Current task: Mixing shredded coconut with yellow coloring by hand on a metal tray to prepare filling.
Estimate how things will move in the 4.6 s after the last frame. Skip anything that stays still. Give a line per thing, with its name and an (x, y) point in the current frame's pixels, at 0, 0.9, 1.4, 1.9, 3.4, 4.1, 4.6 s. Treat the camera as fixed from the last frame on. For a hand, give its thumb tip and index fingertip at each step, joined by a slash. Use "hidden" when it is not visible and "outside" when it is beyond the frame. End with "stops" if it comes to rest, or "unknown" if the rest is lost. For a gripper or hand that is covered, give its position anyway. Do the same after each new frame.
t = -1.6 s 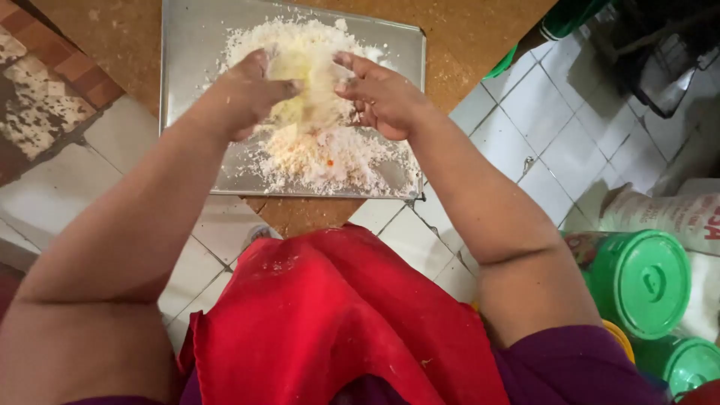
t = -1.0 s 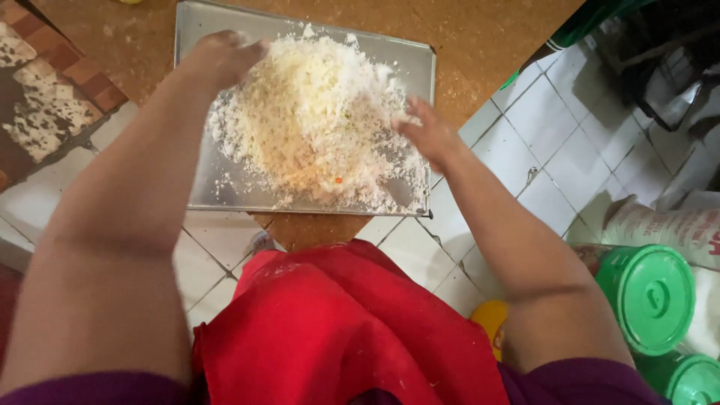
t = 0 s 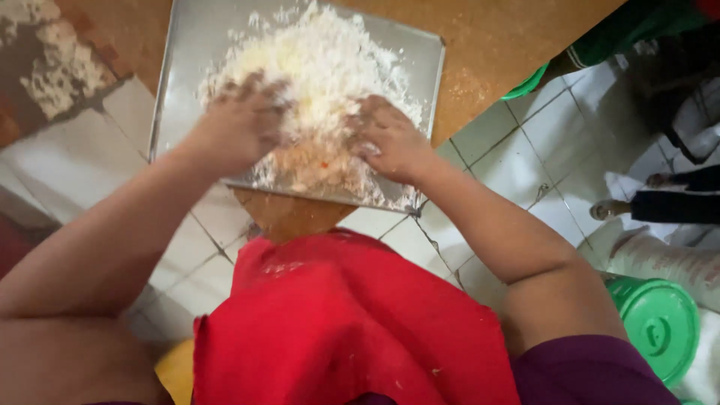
shredded coconut pile: (315, 107) (315, 105) (322, 89) (308, 90) (318, 94) stops
rectangular metal tray: (296, 99) (297, 103) (307, 88) (301, 89) (305, 95) stops
left hand: (290, 133)/(298, 100) (292, 146)/(285, 31) (325, 128)/(294, 44) (301, 100)/(282, 51) (328, 120)/(296, 48) (277, 90)/(270, 57) (250, 87)/(245, 57)
right hand: (352, 149)/(343, 130) (345, 148)/(346, 53) (361, 114)/(350, 45) (341, 113)/(358, 73) (314, 118)/(351, 65) (368, 67)/(369, 69) (451, 203)/(451, 198)

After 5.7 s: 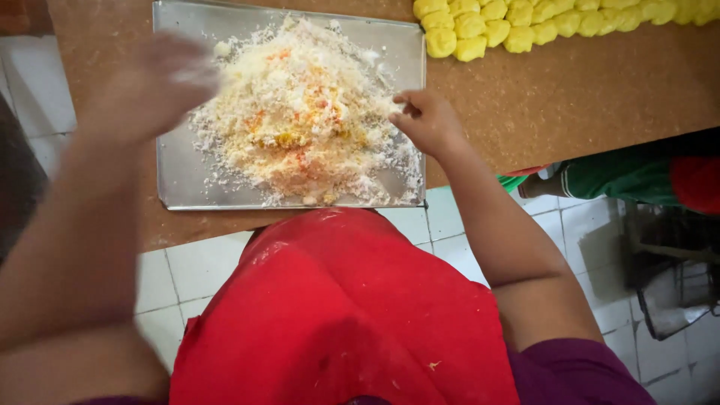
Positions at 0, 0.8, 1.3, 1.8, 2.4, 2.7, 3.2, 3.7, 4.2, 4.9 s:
left hand: (203, 93)/(218, 74) (289, 78)/(272, 42) (256, 176)/(253, 120) (275, 120)/(277, 83) (288, 139)/(292, 122) (267, 189)/(237, 106) (276, 128)/(267, 77) (267, 111)/(280, 101) (273, 109)/(271, 71) (289, 63)/(262, 47)
right hand: (393, 117)/(395, 103) (288, 64)/(296, 61) (368, 153)/(363, 108) (315, 121)/(310, 74) (323, 147)/(323, 116) (357, 165)/(361, 107) (345, 132)/(332, 83) (338, 111)/(327, 89) (330, 121)/(316, 59) (308, 103)/(298, 92)

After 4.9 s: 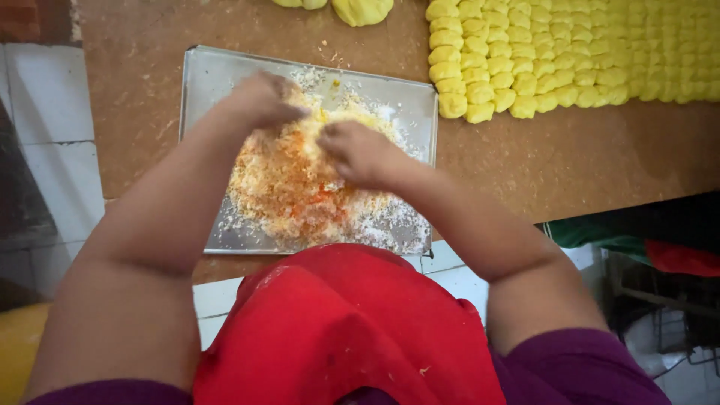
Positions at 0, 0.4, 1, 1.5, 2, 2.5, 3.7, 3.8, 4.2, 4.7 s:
left hand: (310, 116)/(284, 96) (319, 71)/(312, 70) (305, 123)/(307, 99) (289, 183)/(295, 119) (317, 197)/(301, 137) (331, 211)/(300, 143) (298, 212)/(294, 141) (327, 187)/(316, 173) (279, 208)/(255, 121) (274, 178)/(277, 103)
right hand: (328, 158)/(317, 145) (392, 188)/(382, 178) (394, 181)/(409, 142) (335, 190)/(332, 124) (324, 186)/(338, 135) (324, 203)/(335, 154) (328, 196)/(343, 139) (334, 176)/(333, 139) (355, 192)/(366, 135) (354, 194)/(337, 141)

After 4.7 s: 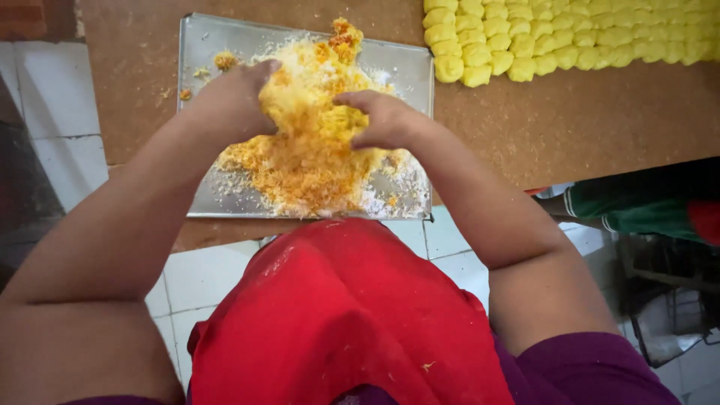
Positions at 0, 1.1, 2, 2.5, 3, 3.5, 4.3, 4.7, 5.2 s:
shredded coconut pile: (313, 129) (319, 130) (315, 144) (323, 144) (318, 144) (312, 139) (313, 131) (314, 127) (310, 125)
left hand: (274, 134)/(274, 59) (286, 109)/(326, 95) (299, 189)/(301, 147) (311, 69)/(300, 57) (342, 151)/(347, 139) (309, 180)/(297, 104) (317, 150)/(309, 87) (275, 201)/(260, 114) (290, 142)/(298, 85)
right hand: (352, 149)/(335, 99) (358, 84)/(364, 62) (360, 173)/(354, 151) (389, 162)/(387, 123) (371, 103)/(387, 73) (346, 179)/(354, 124) (328, 149)/(337, 101) (372, 201)/(379, 133) (352, 156)/(341, 97)

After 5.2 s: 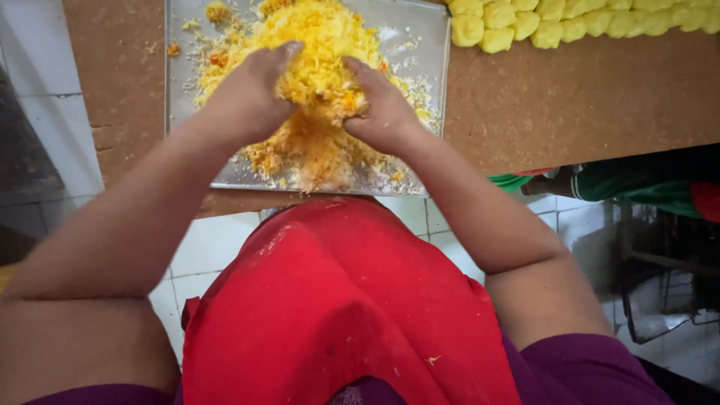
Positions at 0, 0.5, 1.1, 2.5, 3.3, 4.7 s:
left hand: (287, 106)/(295, 39) (272, 181)/(238, 96) (312, 104)/(298, 44) (328, 168)/(287, 91) (322, 127)/(263, 41) (230, 45)/(253, 4)
right hand: (355, 124)/(345, 56) (399, 186)/(414, 133) (363, 117)/(377, 63) (355, 133)/(363, 104) (336, 104)/(364, 52) (396, 89)/(373, 58)

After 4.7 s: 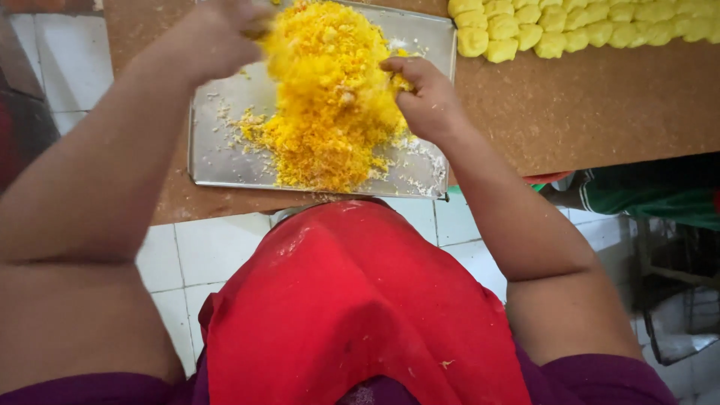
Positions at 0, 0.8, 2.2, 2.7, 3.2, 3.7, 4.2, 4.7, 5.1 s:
left hand: (254, 53)/(276, 18) (337, 77)/(326, 40) (344, 122)/(322, 84) (337, 159)/(327, 100) (306, 189)/(285, 102) (291, 122)/(262, 72) (322, 109)/(317, 88) (332, 161)/(319, 102) (285, 77)/(287, 54)
right hand: (406, 93)/(385, 65) (383, 87)/(373, 59) (374, 116)/(378, 85) (354, 121)/(369, 70) (385, 178)/(399, 117) (399, 120)/(408, 87) (362, 106)/(353, 99) (348, 158)/(354, 113) (367, 93)/(362, 79)

